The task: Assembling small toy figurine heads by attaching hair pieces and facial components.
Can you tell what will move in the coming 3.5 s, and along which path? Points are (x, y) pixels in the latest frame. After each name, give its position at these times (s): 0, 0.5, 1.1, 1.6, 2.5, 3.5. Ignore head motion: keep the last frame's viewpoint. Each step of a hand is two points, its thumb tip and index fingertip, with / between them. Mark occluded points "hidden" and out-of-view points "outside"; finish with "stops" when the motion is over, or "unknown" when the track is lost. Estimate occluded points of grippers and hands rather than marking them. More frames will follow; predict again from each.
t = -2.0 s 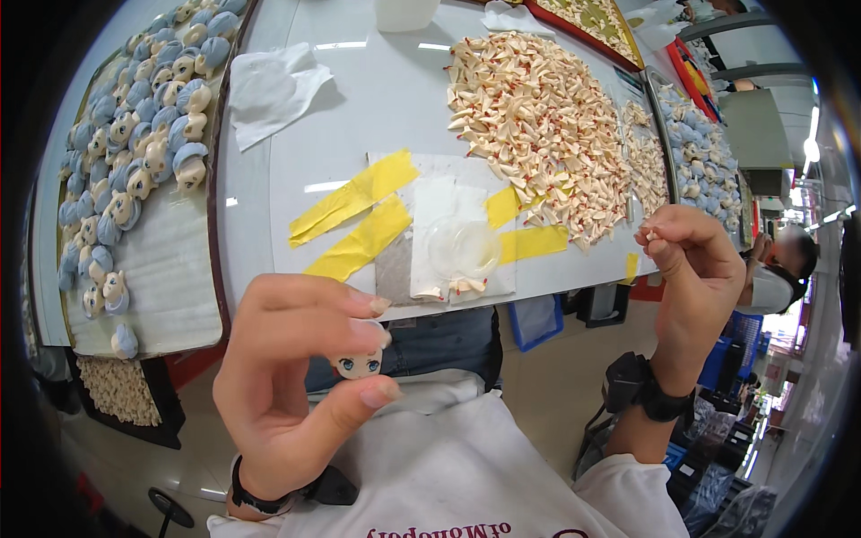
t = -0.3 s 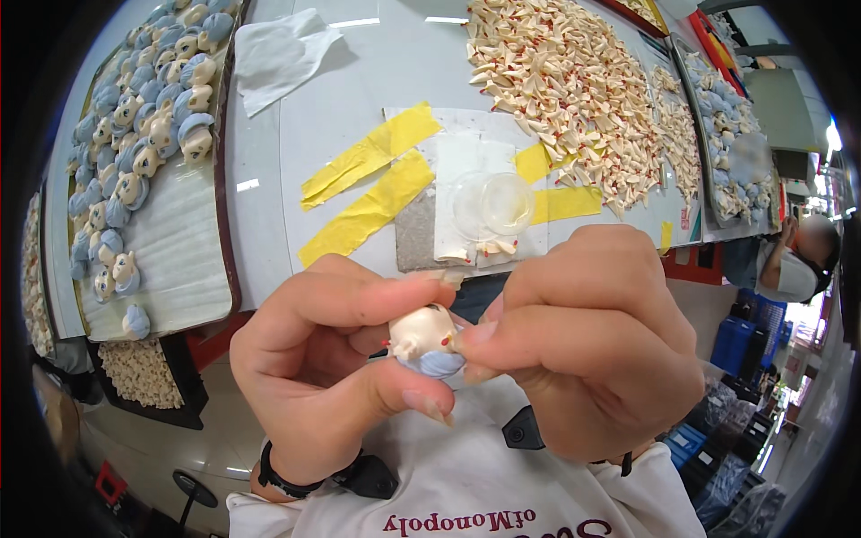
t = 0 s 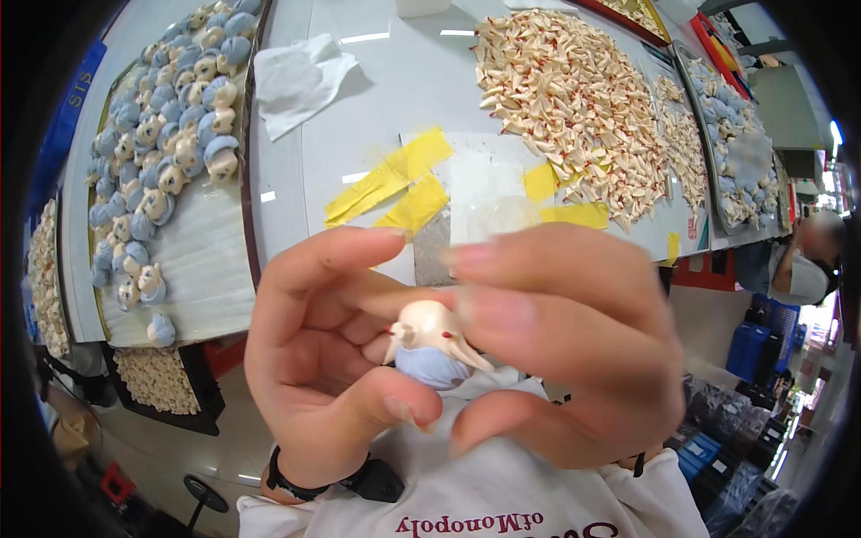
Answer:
blue-haired figurine head: (430, 344) (774, 158) hidden hidden hidden hidden
left hand: (430, 410)/(367, 231) (278, 389)/(257, 263) (105, 229)/(94, 186) (159, 235)/(163, 165) (118, 267)/(103, 240) (500, 445)/(487, 416)
right hand: (447, 405)/(443, 332) (769, 162)/(774, 137) (763, 153)/(765, 130) (673, 150)/(675, 133) (723, 173)/(727, 173) (508, 428)/(525, 424)

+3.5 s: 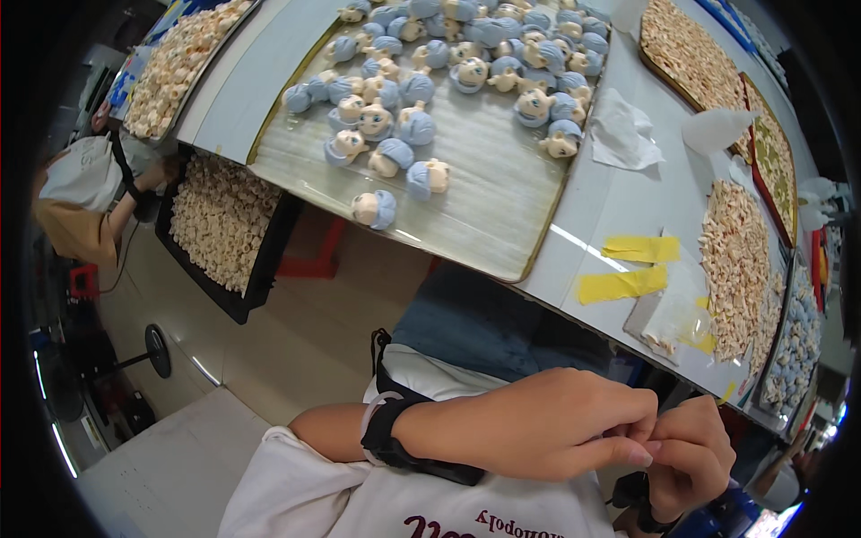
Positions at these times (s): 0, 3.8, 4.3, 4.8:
blue-haired figurine head: hidden (379, 97) (379, 98) (331, 124)
left hand: (637, 456)/(627, 436) (382, 97)/(377, 85) (386, 99)/(376, 86) (333, 134)/(302, 103)

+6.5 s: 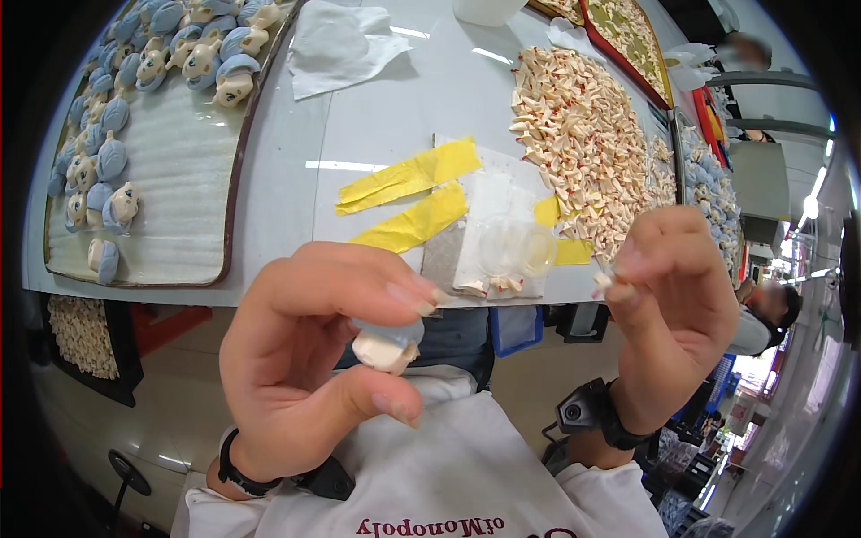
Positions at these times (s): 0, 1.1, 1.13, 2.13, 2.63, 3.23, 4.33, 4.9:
blue-haired figurine head: (387, 343) (469, 361) (470, 364) (459, 365) (333, 321) (345, 316) (364, 327) (372, 351)
cream pointed ear piece with red dot: (604, 282) (530, 408) (520, 409) (401, 374) (340, 350) (350, 355) (371, 355) (365, 362)
cream pointed ear piece with red dot: hidden hidden hidden hidden hidden (633, 166) (621, 260) (533, 256)
left hand: (434, 407)/(368, 295) (497, 436)/(465, 323) (500, 435)/(466, 321) (470, 390)/(467, 349) (380, 368)/(311, 293) (376, 370)/(318, 284) (404, 372)/(359, 290) (430, 399)/(393, 332)
right hand: (601, 282)/(629, 268) (515, 426)/(562, 382) (504, 426)/(551, 385) (469, 373)/(512, 375) (635, 180)/(638, 164) (647, 171)/(651, 165) (622, 270)/(644, 254) (566, 260)/(572, 252)

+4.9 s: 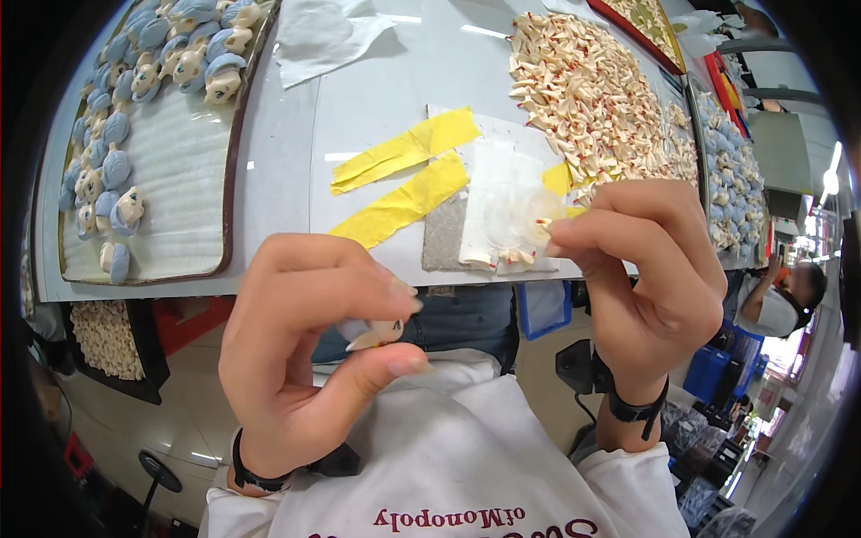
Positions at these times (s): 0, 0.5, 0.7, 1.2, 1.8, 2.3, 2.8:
blue-haired figurine head: (371, 330) (401, 343) (409, 346) (436, 349) (426, 360) hidden hidden
cream pointed ear piece with red dot: (363, 342) (366, 337) (372, 338) (390, 342) (382, 355) hidden hidden
cream pointed ear piece with red dot: (545, 226) (544, 222) (594, 254) (494, 360) (455, 353) hidden hidden
left hand: (432, 381)/(394, 310) (467, 404)/(409, 314) (460, 430)/(411, 313) (474, 438)/(409, 277) (455, 429)/(383, 310) (450, 403)/(340, 236) (329, 350)/(314, 267)
right hand: (581, 230)/(585, 220) (577, 238)/(587, 224) (591, 264)/(616, 246) (484, 371)/(522, 348) (448, 361)/(480, 348) (432, 381)/(433, 324) (787, 219)/(800, 204)

